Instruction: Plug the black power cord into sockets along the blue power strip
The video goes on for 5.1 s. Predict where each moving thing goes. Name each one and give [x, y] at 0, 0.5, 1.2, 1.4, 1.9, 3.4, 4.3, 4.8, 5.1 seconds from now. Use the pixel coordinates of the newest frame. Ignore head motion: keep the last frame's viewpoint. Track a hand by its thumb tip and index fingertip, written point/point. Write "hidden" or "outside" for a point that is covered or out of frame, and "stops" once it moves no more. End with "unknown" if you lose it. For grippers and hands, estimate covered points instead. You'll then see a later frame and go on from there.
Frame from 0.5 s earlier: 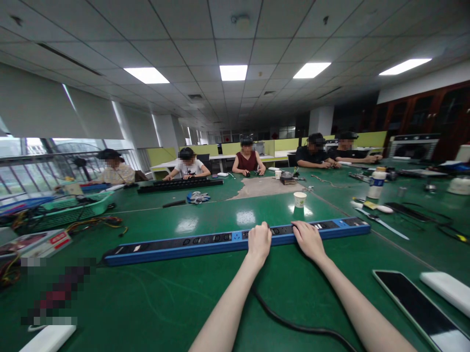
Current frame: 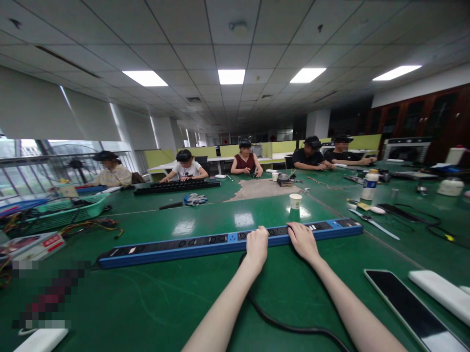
black power cord: [270, 321] [272, 318] [275, 313] [273, 312] [273, 298] [288, 273] [287, 275] [289, 276] [283, 273]
right hand: [292, 230]/[287, 225] [292, 230]/[287, 225] [290, 224]/[284, 222] [284, 223]/[276, 222] [267, 230]/[265, 224] [278, 218]/[283, 219] [275, 221]/[281, 219] [276, 221]/[282, 222] [275, 207]/[280, 206]

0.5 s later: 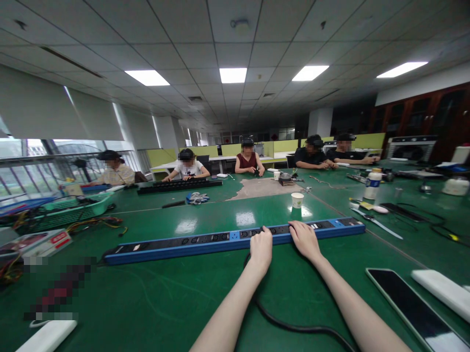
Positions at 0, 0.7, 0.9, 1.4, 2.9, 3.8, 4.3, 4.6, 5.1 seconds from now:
black power cord: [273, 315] [276, 310] [274, 308] [274, 295] [289, 271] [288, 273] [290, 274] [284, 271] [291, 268]
right hand: [293, 229]/[288, 223] [291, 223]/[285, 221] [285, 222]/[277, 221] [268, 229]/[266, 223] [279, 217]/[284, 218] [276, 220]/[282, 218] [277, 220]/[283, 221] [276, 206]/[281, 205] [321, 221]/[321, 220]

